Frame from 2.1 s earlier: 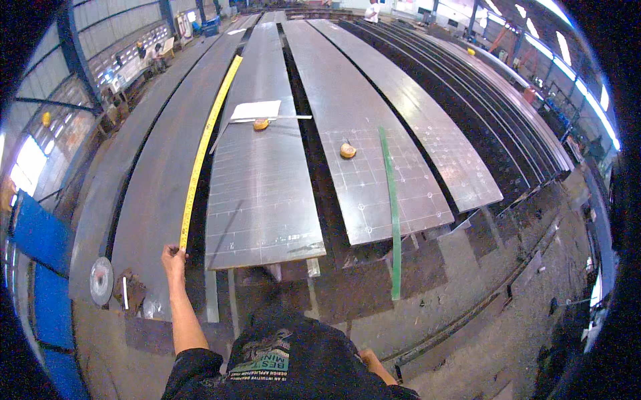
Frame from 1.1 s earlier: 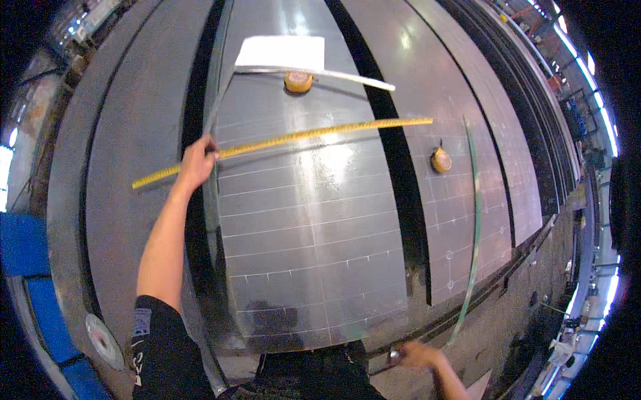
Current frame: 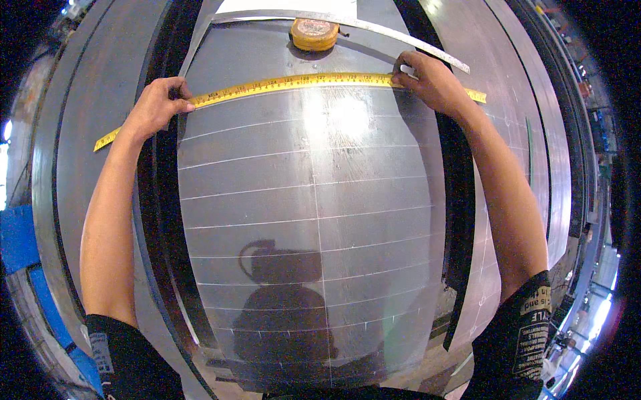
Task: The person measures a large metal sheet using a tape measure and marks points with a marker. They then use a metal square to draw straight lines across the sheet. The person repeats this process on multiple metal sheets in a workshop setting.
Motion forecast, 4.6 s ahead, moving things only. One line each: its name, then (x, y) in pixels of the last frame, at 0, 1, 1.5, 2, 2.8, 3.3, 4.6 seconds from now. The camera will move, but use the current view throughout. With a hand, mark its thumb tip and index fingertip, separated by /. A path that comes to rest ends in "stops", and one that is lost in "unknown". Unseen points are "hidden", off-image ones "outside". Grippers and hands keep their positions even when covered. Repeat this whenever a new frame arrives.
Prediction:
yellow measuring tape strip: (283, 83) (284, 86) (284, 87) (284, 87) (280, 91) (278, 93) (275, 94)
white chalk marker: (409, 70) (412, 72) (411, 72) (411, 72) (406, 75) (362, 93) hidden
right hand: (397, 77)/(400, 68) (396, 83)/(402, 74) (397, 81)/(401, 74) (397, 83)/(402, 76) (412, 84)/(410, 75) (365, 104)/(373, 102) (378, 131)/(384, 130)

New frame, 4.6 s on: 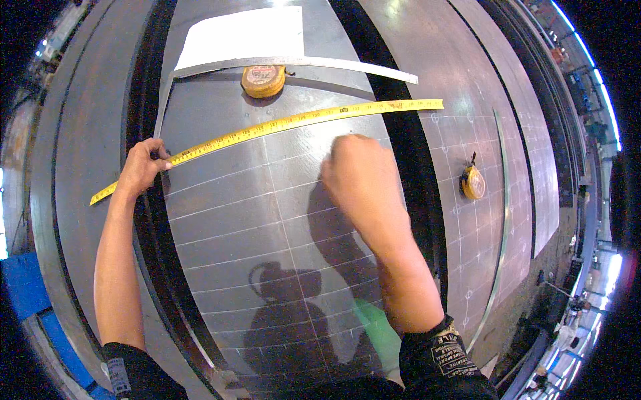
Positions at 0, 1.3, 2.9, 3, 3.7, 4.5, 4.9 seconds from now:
yellow measuring tape strip: (243, 135) (236, 135) (234, 135) (235, 135) (251, 131) (252, 132) (256, 130)
white chalk marker: hidden (336, 127) hidden hidden (312, 189) (239, 151) (239, 150)
left hand: (167, 166)/(158, 159) (165, 165)/(158, 159) (163, 164)/(157, 157) (164, 163)/(158, 156) (174, 161)/(168, 151) (180, 157)/(174, 150) (182, 156)/(177, 149)
right hand: (335, 162)/(341, 160) (340, 133)/(346, 131) (370, 128)/(372, 125) (370, 128)/(372, 125) (318, 200)/(327, 191) (242, 156)/(250, 151) (238, 160)/(246, 153)

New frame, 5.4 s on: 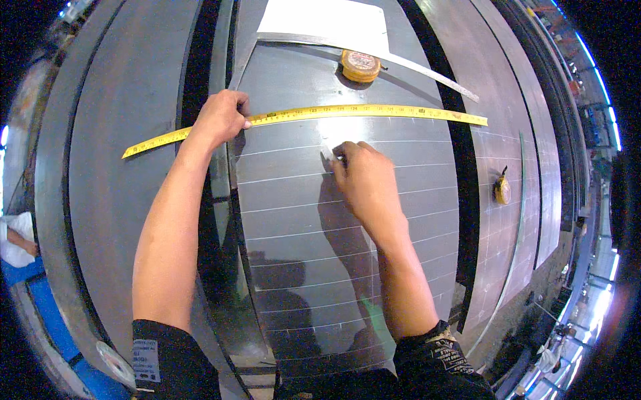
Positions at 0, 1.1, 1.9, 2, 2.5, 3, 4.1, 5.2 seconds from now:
yellow measuring tape strip: (329, 111) (330, 111) (332, 111) (328, 112) (327, 111) (324, 112) (326, 111) (299, 107)
white chalk marker: (330, 153) (295, 127) (294, 126) (294, 128) (295, 141) (292, 141) (266, 130) (353, 315)
left hand: (247, 123)/(241, 114) (249, 120)/(249, 114) (251, 120)/(251, 113) (247, 120)/(248, 114) (248, 117)/(251, 111) (244, 123)/(245, 115) (241, 117)/(245, 113) (211, 124)/(206, 112)
right hand: (337, 161)/(345, 160) (301, 134)/(309, 132) (294, 134)/(303, 131) (301, 144)/(310, 141) (303, 145)/(311, 126) (304, 142)/(310, 128) (269, 136)/(280, 135) (357, 319)/(366, 307)

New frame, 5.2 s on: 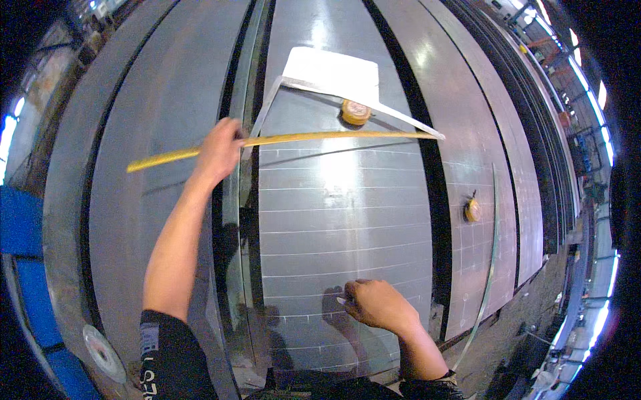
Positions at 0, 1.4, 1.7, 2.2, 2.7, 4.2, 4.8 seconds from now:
yellow measuring tape strip: (307, 137) (153, 348) (159, 353) stops
L-shaped metal square: (339, 94) (339, 94) (339, 94) (339, 94) (339, 94) (322, 101) (295, 337)
round yellow tape measure: (356, 112) (356, 112) (356, 112) (356, 112) (356, 112) (358, 138) (350, 369)
white chalk marker: (343, 301) (380, 391) (371, 394) (374, 370) (392, 270) hidden (369, 360)
left hand: (242, 142)/(239, 132) (174, 370)/(159, 364) (185, 365)/(170, 361) (227, 367)/(217, 359) (254, 395)/(245, 392) outside (334, 364)/(347, 348)
right hand: (346, 303)/(353, 295) (382, 394)/(387, 382) (373, 396)/(377, 384) (377, 375)/(383, 363) (388, 280)/(389, 268) (353, 145)/(372, 129) (350, 371)/(375, 354)

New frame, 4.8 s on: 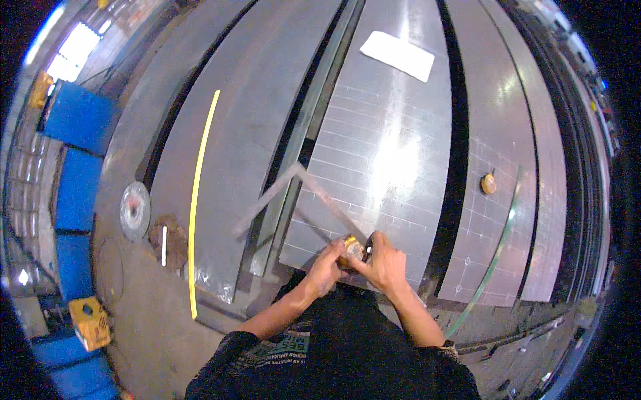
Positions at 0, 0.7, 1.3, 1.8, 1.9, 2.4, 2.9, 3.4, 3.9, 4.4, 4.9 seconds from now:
L-shaped metal square: (322, 193) (340, 204) (363, 305) (382, 265) (385, 252) (391, 240) stops
round yellow tape measure: (351, 250) (230, 223) (213, 225) (213, 225) (213, 225) hidden hidden hidden hidden hidden hidden
white chalk marker: (369, 250) (366, 298) (368, 359) (366, 332) (365, 325) (363, 313) (367, 296) stops
left hand: (340, 241)/(354, 238) (232, 219)/(228, 209) (323, 269)/(328, 250) (377, 214)/(383, 205) (383, 199)/(388, 190) (390, 210)/(401, 207) (394, 209)/(402, 209) stops
right hand: (350, 253)/(375, 248) (352, 285)/(363, 285) (360, 353)/(364, 351) (356, 328)/(362, 326) (356, 321)/(363, 319) (356, 306)/(366, 307) (365, 290)/(375, 290) stops

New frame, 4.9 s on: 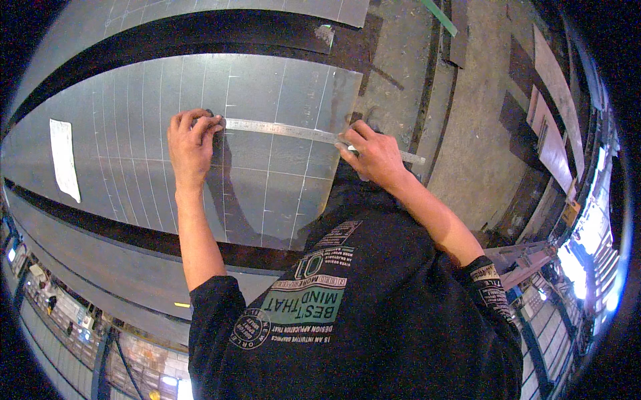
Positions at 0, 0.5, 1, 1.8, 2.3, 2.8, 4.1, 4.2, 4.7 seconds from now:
L-shaped metal square: (257, 126) (260, 126) (261, 125) (262, 124) (261, 125) (257, 122) (261, 125) (262, 129) (304, 227)
white chalk marker: (353, 149) (350, 149) (350, 148) (347, 145) (347, 138) (291, 117) (380, 140) (383, 140) (404, 199)
left hand: (216, 125)/(215, 117) (248, 132)/(220, 123) (263, 129)/(221, 123) (271, 127)/(223, 123) (271, 128)/(233, 128) (269, 127)/(243, 131) (243, 135)/(207, 130) (236, 143)/(202, 139) (251, 253)/(230, 253)
right hand: (341, 149)/(346, 138) (340, 150)/(347, 140) (339, 149)/(348, 137) (339, 148)/(346, 133) (341, 145)/(347, 130) (304, 119)/(299, 111) (369, 147)/(371, 140) (373, 148)/(374, 140) (406, 201)/(403, 193)

